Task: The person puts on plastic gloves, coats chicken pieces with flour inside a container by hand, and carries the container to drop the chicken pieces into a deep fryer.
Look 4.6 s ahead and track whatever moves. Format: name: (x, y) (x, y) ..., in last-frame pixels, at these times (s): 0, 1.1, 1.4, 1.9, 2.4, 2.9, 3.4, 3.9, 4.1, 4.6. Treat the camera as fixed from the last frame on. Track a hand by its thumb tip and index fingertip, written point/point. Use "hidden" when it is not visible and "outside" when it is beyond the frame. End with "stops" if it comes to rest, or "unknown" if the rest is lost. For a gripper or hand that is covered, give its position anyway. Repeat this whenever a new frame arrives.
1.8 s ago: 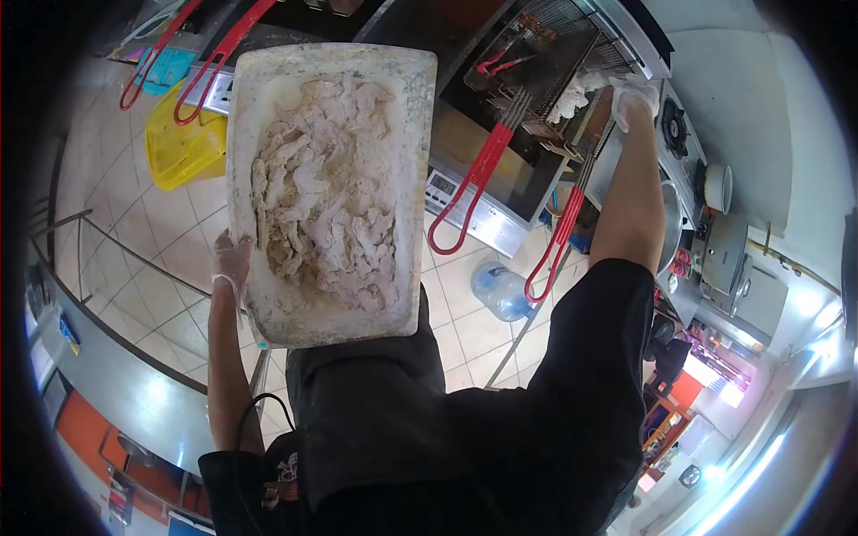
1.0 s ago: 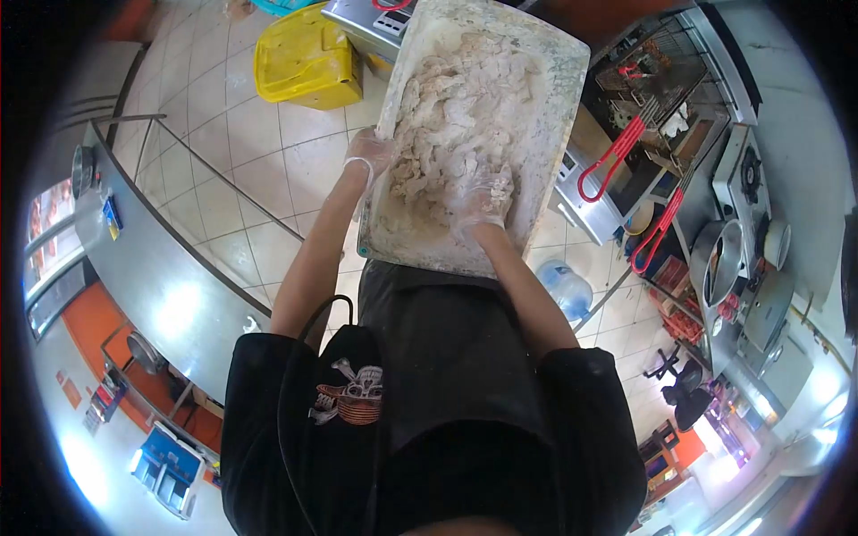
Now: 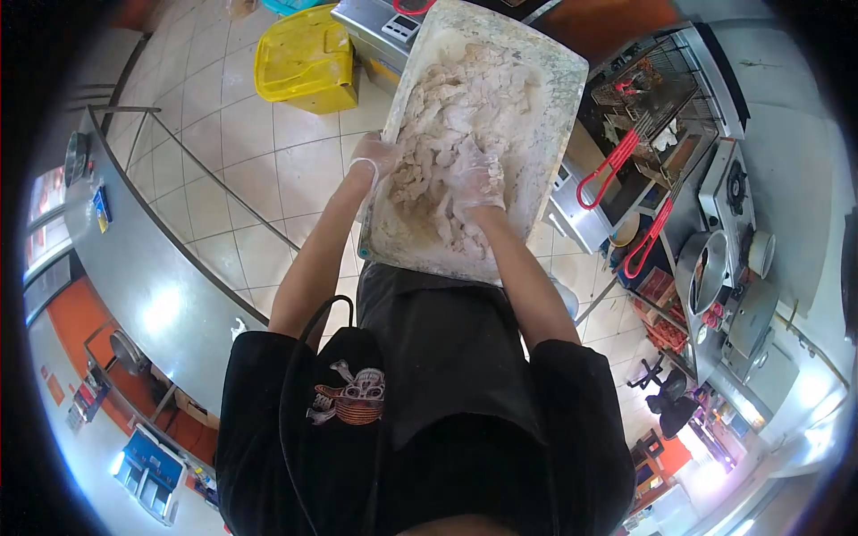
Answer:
handful of floured chicken pieces: (469, 158) (489, 161) (665, 135) (680, 136) (668, 140) stops
handful of floured chicken pieces: hidden hidden hidden hidden hidden (472, 146) (445, 104) (449, 106) (440, 129) (478, 120)
left hand: (405, 142)/(390, 147) (394, 148)/(390, 143) (393, 151)/(387, 146) (375, 155)/(366, 149) (371, 155)/(368, 150) (390, 149)/(383, 148) (393, 156)/(386, 157) (392, 154)/(385, 154) (397, 151)/(387, 153) (387, 154)/(382, 155)
right hand: (440, 173)/(463, 144) (487, 175)/(490, 155) (691, 153)/(702, 134) (702, 132)/(701, 128) (694, 146)/(695, 134) (432, 170)/(447, 123) (429, 116)/(432, 87) (436, 131)/(437, 107) (445, 142)/(442, 122) (474, 121)/(479, 118)

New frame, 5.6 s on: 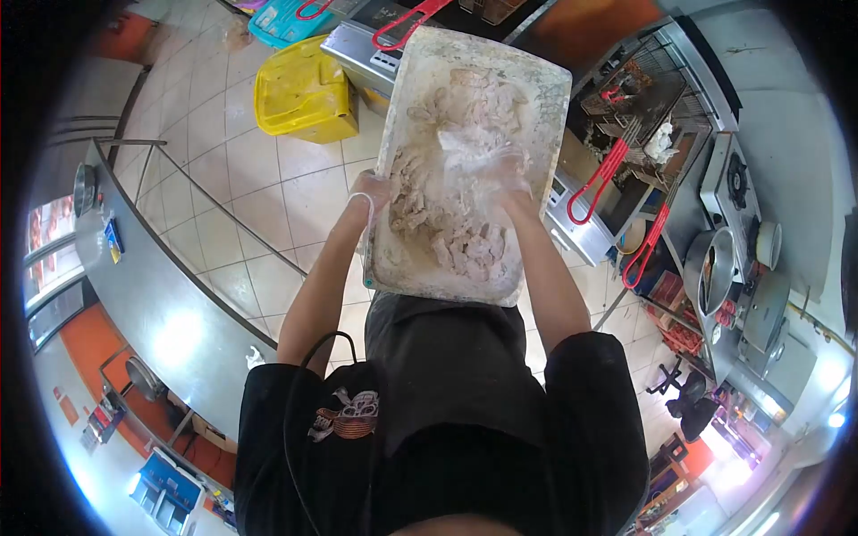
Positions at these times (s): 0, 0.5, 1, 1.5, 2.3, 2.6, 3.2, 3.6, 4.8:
handful of floured chicken pieces: (472, 147) (480, 146) (501, 128) (704, 128) (666, 133) stops
handful of floured chicken pieces: hidden hidden hidden hidden hidden hidden (459, 104) (455, 117) (519, 59)
left hand: (389, 190)/(385, 188) (385, 190)/(386, 195) (390, 186)/(385, 186) (380, 189)/(373, 185) (382, 179)/(382, 181) (377, 200)/(374, 204) (381, 200)/(379, 201) (385, 188)/(383, 191) (389, 189)/(383, 187)
right hand: (474, 155)/(472, 145) (482, 146)/(480, 134) (505, 138)/(500, 122) (714, 116)/(714, 106) (708, 112)/(707, 109) (445, 161)/(465, 135) (438, 113)/(444, 93) (438, 119)/(435, 113) (501, 56)/(497, 42)

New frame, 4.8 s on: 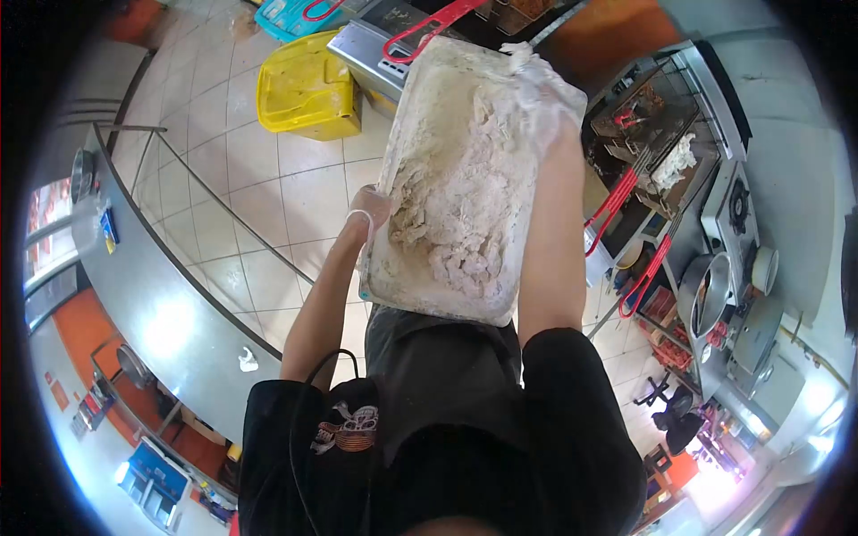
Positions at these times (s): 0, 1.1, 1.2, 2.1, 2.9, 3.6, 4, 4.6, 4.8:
handful of floured chicken pieces: (534, 78) (684, 163) (675, 163) (675, 163) (675, 163) hidden hidden hidden hidden
handful of floured chicken pieces: hidden hidden hidden (519, 115) (480, 152) (672, 161) stops
left hand: (390, 201)/(384, 199) (376, 208)/(371, 201) (371, 210)/(366, 203) (384, 205)/(382, 208) (385, 208)/(382, 208) (378, 216)/(374, 213) (385, 212)/(380, 212) stops
right hand: (517, 75)/(513, 59) (714, 161)/(712, 154) (708, 161)/(707, 154) (505, 88)/(518, 99) (473, 157)/(475, 152) (690, 155)/(698, 153) (473, 122)/(495, 130) (494, 145)/(532, 140) (445, 200)/(462, 181)

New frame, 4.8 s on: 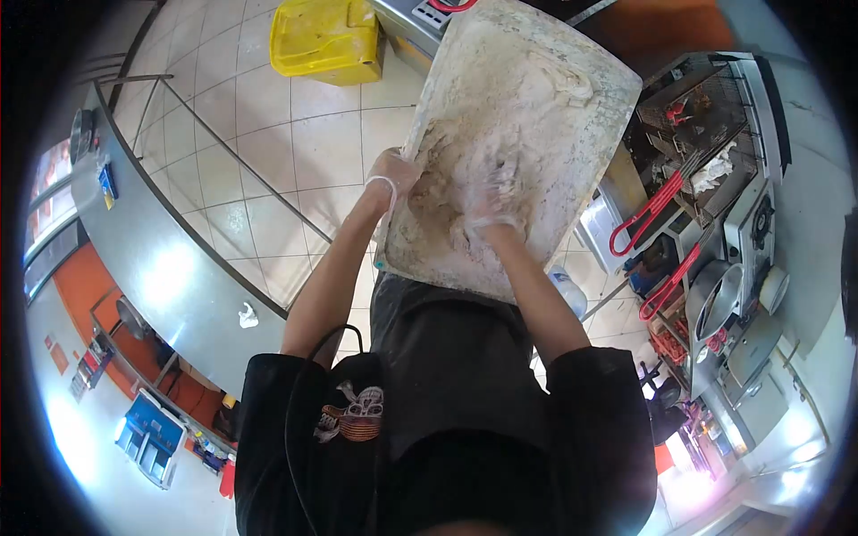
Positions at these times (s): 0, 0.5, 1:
handful of floured chicken pieces: (493, 174) (463, 143) (485, 137)
right hand: (476, 167)/(497, 149) (451, 156)/(448, 123) (465, 154)/(467, 136)

